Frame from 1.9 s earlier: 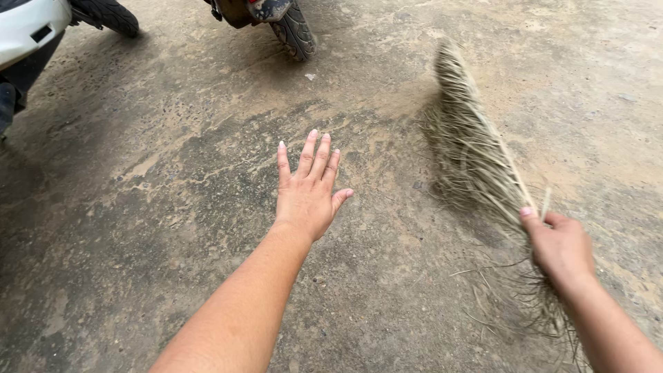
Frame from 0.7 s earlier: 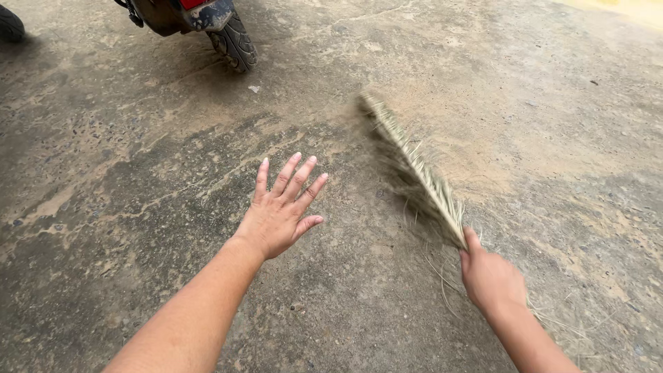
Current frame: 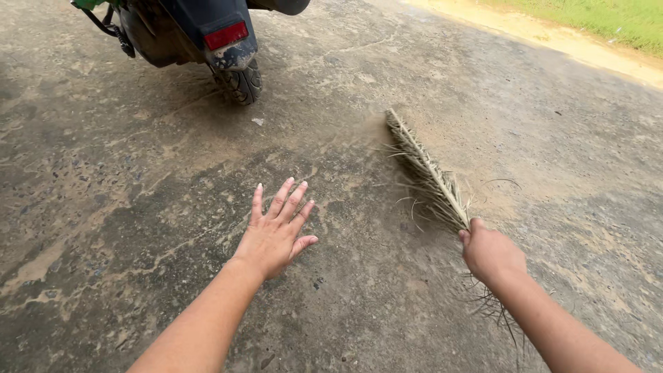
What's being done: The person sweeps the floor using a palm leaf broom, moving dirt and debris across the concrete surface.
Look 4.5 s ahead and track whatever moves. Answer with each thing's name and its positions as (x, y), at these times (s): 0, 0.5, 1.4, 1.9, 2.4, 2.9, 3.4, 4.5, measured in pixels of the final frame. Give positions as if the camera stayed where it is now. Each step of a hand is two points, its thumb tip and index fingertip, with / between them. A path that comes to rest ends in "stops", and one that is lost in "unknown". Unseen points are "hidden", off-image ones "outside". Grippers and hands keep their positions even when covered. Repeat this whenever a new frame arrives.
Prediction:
dried palm leaf broom: (443, 199) (250, 322) (358, 259) (427, 215) (476, 243) (441, 328) (562, 225) outside
left hand: (314, 240)/(309, 202) (311, 236)/(299, 195) (343, 251)/(311, 233) (334, 233)/(305, 210) (383, 262)/(385, 227) (409, 270)/(416, 234) (462, 247)/(442, 244) (568, 368)/(550, 348)
right hand: (462, 231)/(476, 228) (329, 347)/(286, 329) (433, 322)/(414, 285) (466, 286)/(467, 259) (522, 289)/(525, 270) outside/(527, 353) (569, 275)/(551, 289) outside

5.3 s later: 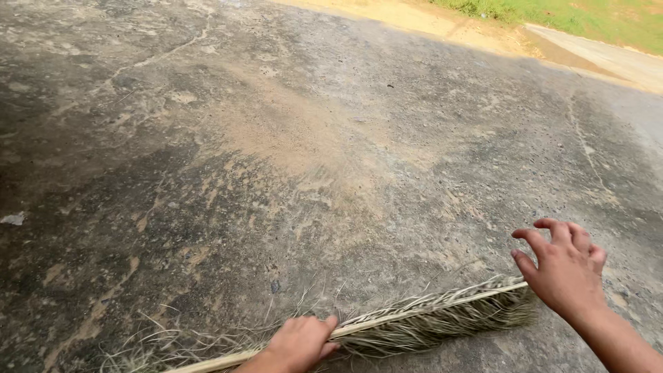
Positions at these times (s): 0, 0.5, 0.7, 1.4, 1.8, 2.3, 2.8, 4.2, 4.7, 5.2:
dried palm leaf broom: (383, 326) (269, 195) (371, 321) (419, 213) (312, 249) (428, 317) (271, 199) (324, 290) (282, 315) (335, 233)
left hand: (337, 347)/(325, 331) (257, 228)/(250, 231) (317, 343)/(301, 339) (393, 251)/(379, 256) (286, 263)/(277, 272) (427, 324)/(394, 314) (269, 216)/(260, 229) (208, 221)/(173, 195) (235, 188)/(193, 162) (132, 213)/(93, 201)
right hand: (515, 253)/(517, 236) (466, 217)/(466, 202) (450, 207)/(449, 194) (471, 153)/(479, 143) (510, 204)/(512, 196) (465, 197)/(463, 189) (392, 272)/(392, 233) (388, 305)/(405, 297) (359, 306)/(375, 336) (382, 258)/(389, 285)

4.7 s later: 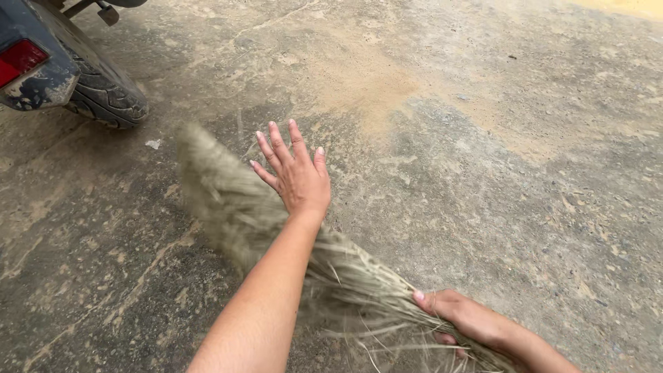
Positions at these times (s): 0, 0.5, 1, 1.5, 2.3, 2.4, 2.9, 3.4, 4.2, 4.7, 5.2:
dried palm leaf broom: (342, 275) (409, 214) (459, 216) (441, 239) (411, 183) (421, 192) (555, 263) (650, 322) outside outside outside
left hand: (322, 150)/(291, 121) (238, 157)/(214, 142) (270, 183)/(252, 161) (304, 185)/(286, 156) (306, 189)/(302, 174) (301, 186)/(295, 168) (377, 229)/(380, 201) (484, 260)/(482, 230) (617, 298)/(605, 264) (656, 305)/(650, 272) (600, 240)/(595, 211)
right hand: (418, 289)/(429, 323) (454, 250)/(456, 280) (521, 251)/(523, 264) (510, 265)/(509, 281) (451, 214)/(462, 242) (452, 224)/(456, 251) (636, 345)/(627, 355) unknown

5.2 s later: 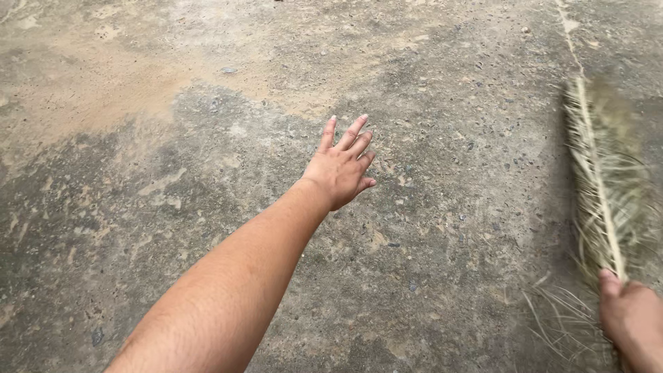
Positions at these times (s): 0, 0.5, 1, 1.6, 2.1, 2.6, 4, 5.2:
dried palm leaf broom: (606, 223) (600, 135) (383, 155) (332, 102) (517, 105) (425, 154) (529, 124) outside
left hand: (378, 183)/(374, 150) (334, 144)/(328, 121) (318, 155)/(311, 142) (354, 113)/(342, 116) (321, 150)/(308, 100) (259, 157)/(276, 114) (280, 145)/(278, 103) (345, 165)/(347, 130)
right hand: (549, 270)/(557, 299) (607, 197)/(610, 228) (376, 210)/(396, 225) (388, 215)/(408, 195) (522, 175)/(542, 186) (425, 216)/(453, 219) (542, 169)/(572, 198) (614, 311)/(640, 341)

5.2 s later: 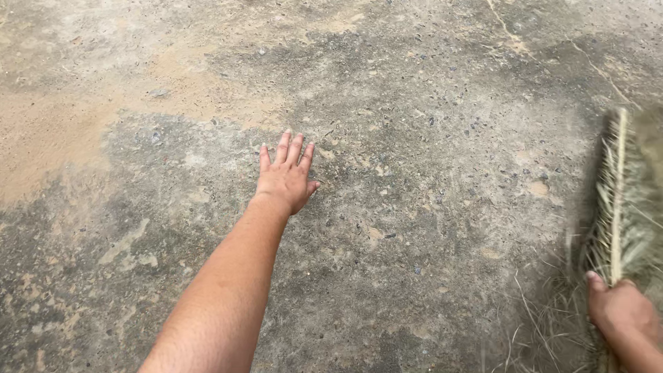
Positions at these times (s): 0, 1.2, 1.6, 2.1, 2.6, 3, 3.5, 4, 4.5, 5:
dried palm leaf broom: (616, 228) (311, 177) (476, 159) (279, 169) (376, 171) (226, 142) (330, 178) (249, 135) (236, 227) (191, 192)
left hand: (320, 181)/(312, 143) (293, 175)/(279, 133) (314, 160)/(295, 117) (290, 168)/(267, 129) (243, 177)/(217, 150) (259, 170)/(235, 131) (241, 186)/(217, 159) (276, 172)/(271, 173) (213, 235)/(206, 245) (178, 211)/(180, 225)
right hand: (578, 263)/(599, 281) (331, 241)/(349, 238) (458, 213)/(467, 226) (292, 253)/(308, 248) (357, 242)/(367, 247) (274, 218)/(289, 207) (328, 250)/(339, 250) (234, 227)/(260, 189) (296, 169)/(293, 164) (288, 129)/(285, 123)

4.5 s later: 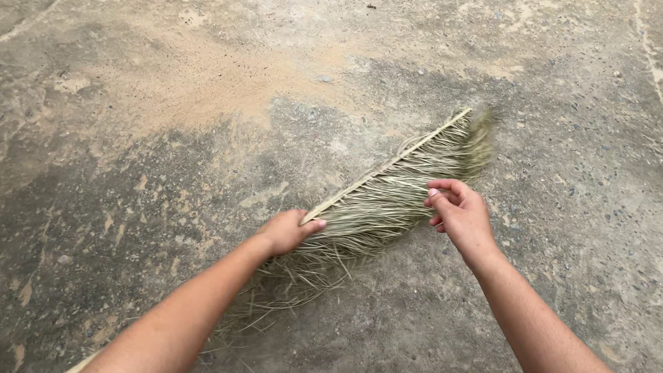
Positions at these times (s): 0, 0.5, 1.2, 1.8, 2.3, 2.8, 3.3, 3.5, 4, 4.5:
dried palm leaf broom: (342, 223) (329, 179) (224, 136) (182, 156) (382, 73) (456, 118) (594, 113) (555, 130) (582, 109) (482, 53)
left hand: (324, 222)/(309, 228) (316, 191)/(307, 204) (214, 149)/(212, 170) (160, 167)/(152, 187) (330, 119)/(309, 107) (337, 116)/(315, 93) (377, 100)/(363, 72) (383, 110)/(370, 84) (407, 112)/(393, 89) (353, 101)/(334, 82)
right hand: (433, 192)/(429, 186) (448, 155)/(442, 148) (425, 144)/(420, 139) (396, 106)/(402, 100) (416, 125)/(428, 111) (446, 154)/(450, 173) (577, 140)/(581, 162) (546, 167)/(560, 178) (558, 128)/(570, 139) (490, 85)/(496, 90)

